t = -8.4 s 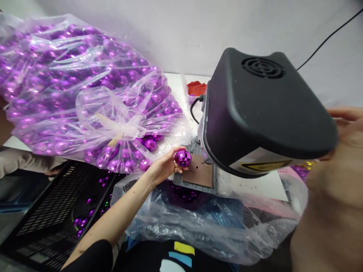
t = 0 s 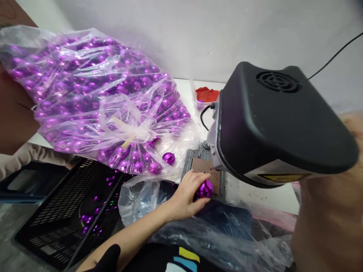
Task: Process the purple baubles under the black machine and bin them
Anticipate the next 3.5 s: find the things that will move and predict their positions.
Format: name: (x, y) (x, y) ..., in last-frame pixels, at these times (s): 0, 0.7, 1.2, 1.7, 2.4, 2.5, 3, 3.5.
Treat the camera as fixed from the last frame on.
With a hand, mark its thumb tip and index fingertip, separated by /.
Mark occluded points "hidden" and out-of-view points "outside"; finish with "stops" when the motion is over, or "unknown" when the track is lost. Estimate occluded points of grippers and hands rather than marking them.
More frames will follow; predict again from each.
red machine lever handle: hidden hidden (347, 138) (345, 136) (348, 137) (348, 137) (324, 207) (285, 218)
purple faceted bauble: (169, 159) (171, 158) (188, 170) (199, 169) (208, 171) stops
left hand: (210, 198)/(213, 176) (175, 159)/(170, 156) (182, 164)/(188, 160) (203, 173)/(202, 162) (215, 180)/(212, 165) stops

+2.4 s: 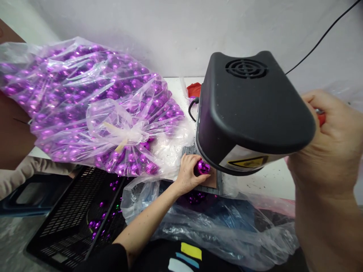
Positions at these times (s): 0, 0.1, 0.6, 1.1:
red machine lever handle: (320, 119) (320, 119) (305, 190) (274, 206)
right hand: (287, 101)/(274, 117) (287, 100)/(275, 117) (272, 174)/(269, 169) (250, 189)/(251, 192)

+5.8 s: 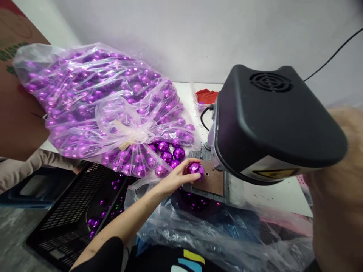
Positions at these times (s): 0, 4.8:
purple faceted bauble: (196, 170) (190, 206)
left hand: (199, 172)/(200, 162) (194, 183)/(195, 170)

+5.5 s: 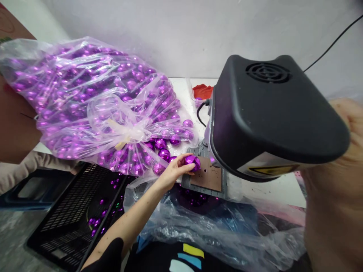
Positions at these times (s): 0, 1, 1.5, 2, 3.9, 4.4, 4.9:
red machine lever handle: hidden hidden (347, 172) (293, 213) hidden hidden hidden
purple faceted bauble: (192, 164) (209, 169) (208, 170) (207, 171) hidden hidden hidden
purple faceted bauble: (173, 159) (173, 159) (173, 159) (173, 159) (173, 159) (177, 157) (194, 167)
left hand: (196, 165)/(196, 158) (215, 177)/(211, 162) (216, 177)/(211, 166) (215, 177)/(213, 167) (205, 216)/(208, 188) (175, 160)/(183, 151) (195, 171)/(196, 159)

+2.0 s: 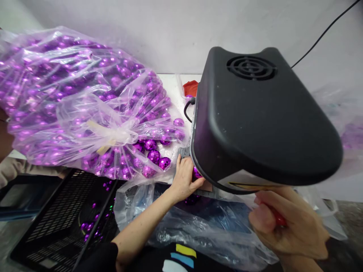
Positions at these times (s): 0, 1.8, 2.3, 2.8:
purple faceted bauble: (164, 163) (164, 163) (165, 160) (179, 172)
left hand: (205, 177)/(203, 168) (195, 218)/(198, 190) (166, 161)/(173, 152) (184, 174)/(186, 160)

